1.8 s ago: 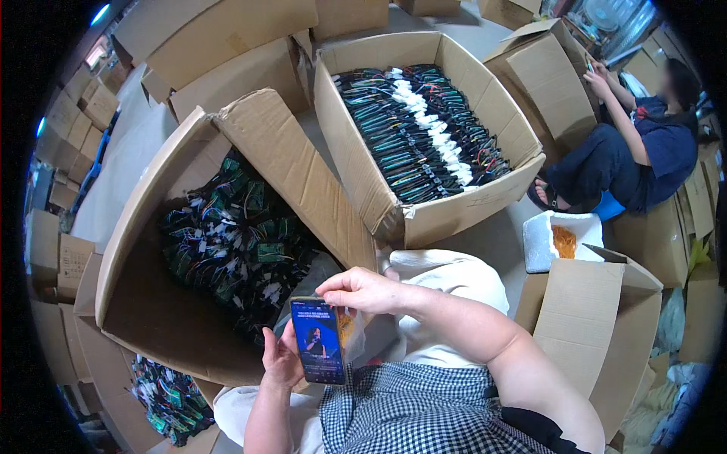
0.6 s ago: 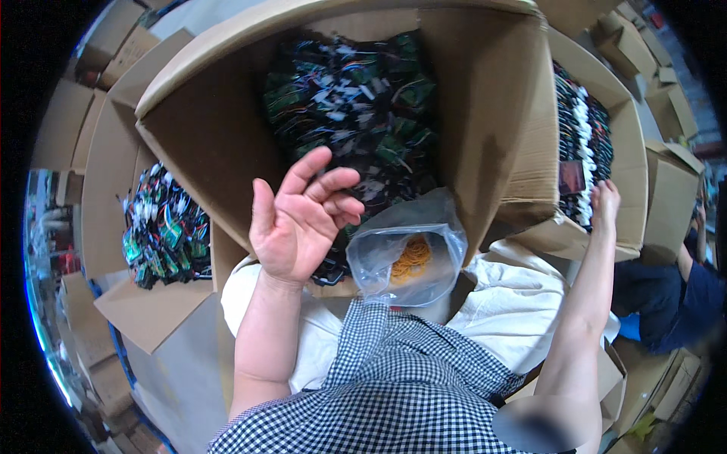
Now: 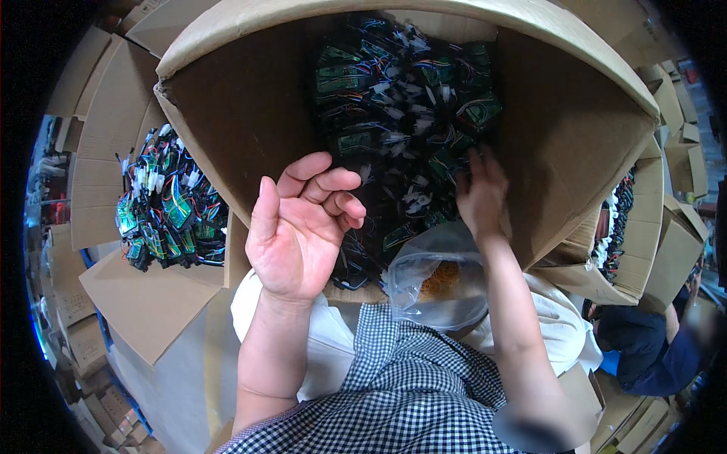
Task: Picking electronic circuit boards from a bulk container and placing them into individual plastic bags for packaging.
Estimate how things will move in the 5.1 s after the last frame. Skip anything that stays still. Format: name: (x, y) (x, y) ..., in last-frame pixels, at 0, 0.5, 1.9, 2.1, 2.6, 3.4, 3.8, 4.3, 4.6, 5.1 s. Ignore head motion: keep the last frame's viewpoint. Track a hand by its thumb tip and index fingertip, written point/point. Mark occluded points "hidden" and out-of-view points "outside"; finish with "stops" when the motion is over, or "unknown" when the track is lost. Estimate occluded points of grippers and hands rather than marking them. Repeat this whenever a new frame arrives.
pair of wired green circuit boards: (448, 162) (488, 133) (396, 253) (396, 244) (404, 293) (419, 304) (365, 264) (371, 258) (393, 271) (427, 317)
left hand: (263, 180)/(326, 151) (252, 183)/(307, 153) (332, 264)/(387, 173) (398, 299)/(403, 186) (301, 322)/(416, 237) (417, 344)/(405, 295) (357, 290)/(356, 266) (361, 280)/(365, 265) (388, 300)/(385, 272) (413, 337)/(417, 310)
right hand: (466, 178)/(473, 154) (475, 140)/(490, 133) (411, 255)/(414, 227) (409, 257)/(416, 229) (417, 312)/(433, 269) (445, 295)/(462, 257) (442, 283)/(440, 276) (465, 270)/(459, 257) (463, 268)/(461, 258) (435, 316)/(431, 306)

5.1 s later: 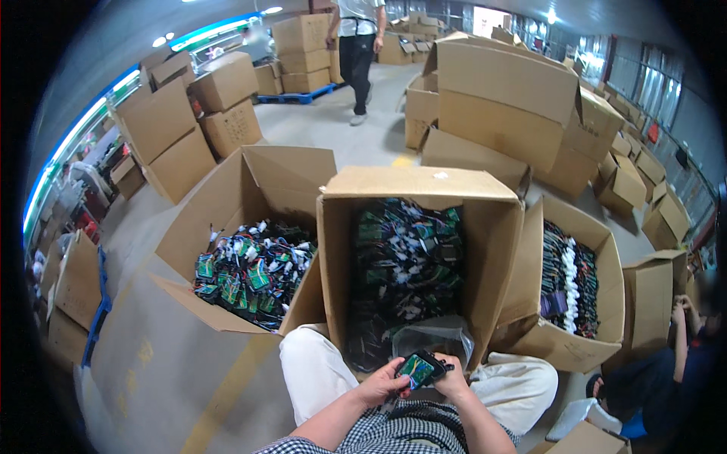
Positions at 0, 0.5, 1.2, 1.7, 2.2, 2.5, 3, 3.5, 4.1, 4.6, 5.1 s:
pair of wired green circuit boards: (419, 370) (422, 368) (392, 346) (406, 361) (395, 354) (389, 363) hidden hidden hidden hidden hidden
pair of wired green circuit boards: hidden hidden hidden hidden hidden hidden hidden hidden (350, 296) (424, 310) (432, 336)
yellow rubber band: hidden hidden (432, 393) (418, 345) (435, 354) (393, 362) hidden hidden hidden hidden hidden
left hand: (408, 376)/(411, 362) (413, 375)/(417, 365) (382, 356)/(395, 345) (408, 369)/(408, 351) (373, 359)/(378, 346) (382, 373)/(378, 357) (374, 318)/(364, 305) (384, 334)/(369, 332) (343, 310)/(334, 298) (418, 340)/(417, 327) (419, 365)/(425, 358)
right hand: (425, 370)/(422, 363) (426, 369)/(433, 366) (434, 390)/(427, 391) (422, 363)/(420, 326) (420, 376)/(422, 333) (455, 335)/(449, 324) (412, 306)/(412, 298) (412, 302)/(415, 290) (410, 281)/(415, 267) (448, 304)/(452, 290) (436, 336)/(440, 314)

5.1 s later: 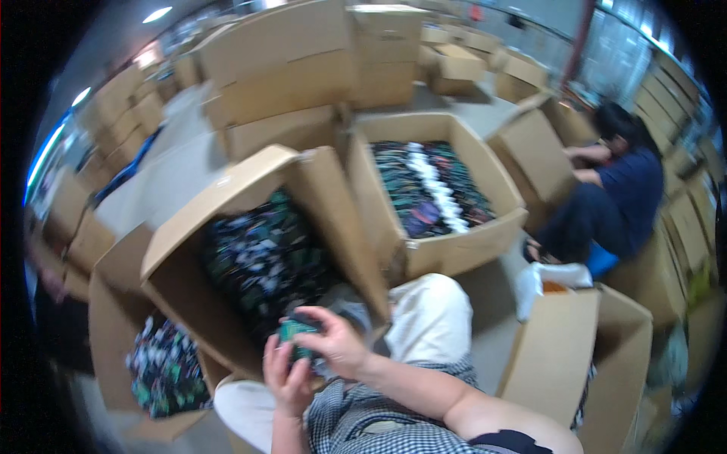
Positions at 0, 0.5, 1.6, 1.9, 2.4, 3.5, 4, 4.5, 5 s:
pair of wired green circuit boards: (299, 337) (303, 350) (269, 367) (324, 362) (289, 362) (321, 384) (352, 375) (299, 379) (163, 357)
yellow rubber band: hidden hidden hidden hidden (352, 335) (344, 352) (327, 359) (295, 363) hidden
left hand: (310, 367)/(306, 361) (305, 368)/(297, 356) (274, 375)/(268, 361) (326, 370)/(325, 356) (293, 372)/(308, 364) (316, 390)/(326, 376) (345, 389)/(339, 372) (296, 389)/(294, 374) (169, 382)/(169, 361)
right hand: (299, 337)/(295, 311) (298, 343)/(300, 307) (311, 349)/(308, 344) (337, 354)/(338, 351) (355, 330)/(349, 335) (356, 344)/(341, 330) (330, 372)/(307, 340) (308, 381)/(276, 343) (305, 294)/(305, 285)

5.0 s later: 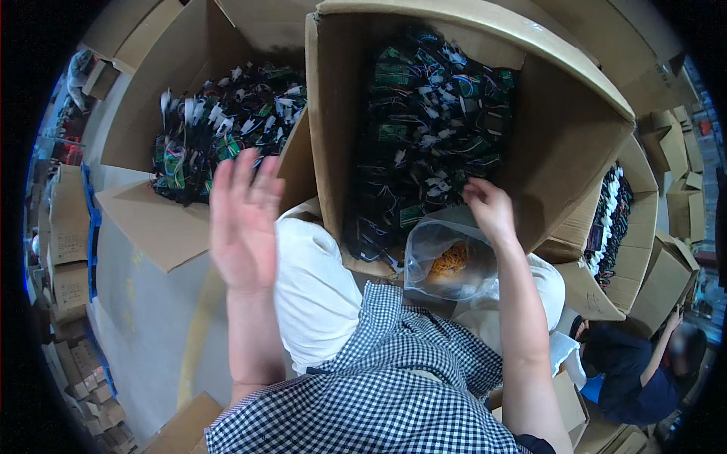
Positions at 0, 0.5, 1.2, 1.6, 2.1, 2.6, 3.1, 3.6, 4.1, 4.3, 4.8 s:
pair of wired green circuit boards: hidden hidden (476, 146) (446, 220) (452, 324) (441, 289) (424, 273) (406, 235) (408, 241) (408, 254) (429, 297)
yellow rubber band: hidden hidden hidden hidden hidden hidden hidden hidden (447, 254) (459, 250) (448, 286)
left hand: (216, 196)/(235, 158) (405, 193)/(412, 190) (410, 200)/(405, 187) (427, 223)/(452, 195) (433, 327)/(464, 293) (435, 302)/(442, 268) (423, 294)/(414, 255) (399, 244)/(392, 232) (401, 246)/(396, 236) (399, 257)/(396, 246) (410, 302)/(425, 280)
right hand: (466, 192)/(469, 180) (480, 140)/(494, 116) (480, 158)/(486, 143) (454, 229)/(453, 207) (474, 344)/(445, 256) (449, 282)/(474, 229) (437, 247)/(439, 238) (454, 245)/(459, 242) (455, 252)/(453, 249) (463, 251)/(463, 244) (451, 285)/(450, 280)

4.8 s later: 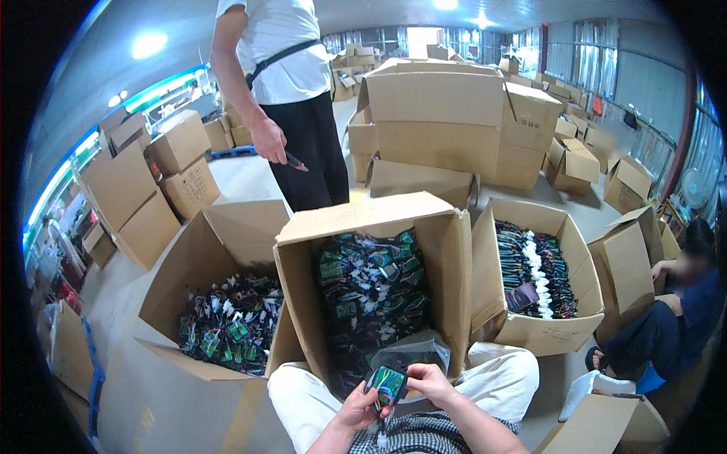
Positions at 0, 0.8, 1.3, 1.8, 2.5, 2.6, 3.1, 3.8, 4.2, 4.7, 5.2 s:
pair of wired green circuit boards: (387, 385) (389, 393) (395, 401) (223, 331) hidden hidden hidden hidden hidden hidden hidden
pair of wired green circuit boards: hidden hidden hidden hidden hidden hidden (350, 329) (381, 369) (390, 369) (364, 340) (379, 348)
yellow rubber band: hidden hidden hidden hidden hidden hidden hidden hidden hidden (422, 378) (413, 364)
left hand: (374, 389)/(385, 379) (394, 404)/(391, 390) (392, 409)/(394, 401) (235, 346)/(258, 329) (362, 337)/(367, 338) (359, 337)/(362, 337) (363, 358)/(342, 316) (373, 370)/(389, 362) (391, 389)/(392, 371) (362, 345)/(359, 342) (370, 352)/(371, 345)
right hand: (407, 379)/(405, 376) (407, 393)/(401, 359) (410, 404)/(393, 362) (433, 327)/(431, 324) (430, 256)/(436, 254) (429, 263)/(435, 259) (349, 341)/(352, 322) (393, 362)/(394, 345) (391, 364)/(390, 341) (426, 377)/(424, 372) (419, 367)/(420, 363)

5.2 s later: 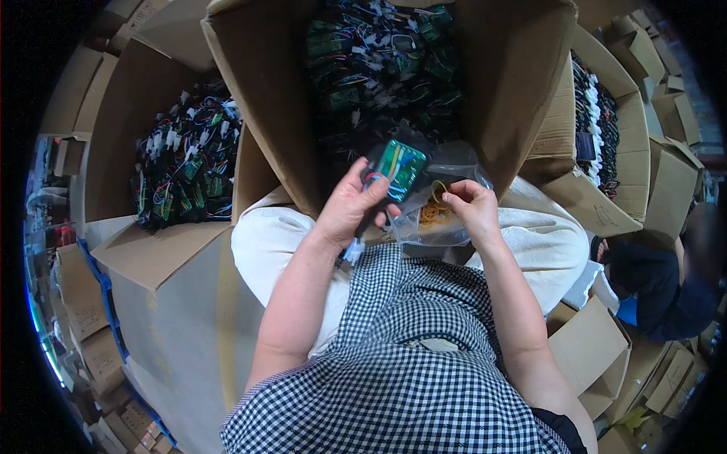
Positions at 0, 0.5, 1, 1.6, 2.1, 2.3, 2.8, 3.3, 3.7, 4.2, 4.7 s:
pair of wired green circuit boards: (399, 169) (411, 226) (422, 236) (390, 222) hidden hidden hidden hidden hidden hidden hidden
pair of wired green circuit boards: hidden hidden hidden hidden hidden hidden (443, 104) (468, 184) (401, 243) (410, 255) (403, 211)
yellow rubber band: (437, 191) (447, 233) (453, 229) (396, 218) hidden hidden hidden hidden hidden hidden hidden
left hand: (385, 178)/(384, 161) (387, 235)/(405, 208) (417, 258)/(415, 230) (364, 242)/(356, 220) (297, 151)/(326, 119) (377, 174)/(393, 142) (377, 169)/(369, 128) (382, 178)/(384, 158) (365, 238)/(413, 227) (409, 250)/(434, 230) (401, 220)/(399, 208)
right hand: (446, 197)/(448, 191) (466, 235)/(466, 223) (446, 258)/(439, 195) (466, 198)/(455, 154) (443, 84)/(454, 67) (436, 69)/(446, 44) (438, 85)/(442, 67) (463, 163)/(458, 154) (381, 303)/(362, 287) (414, 224)/(410, 205) (430, 183)/(424, 174)

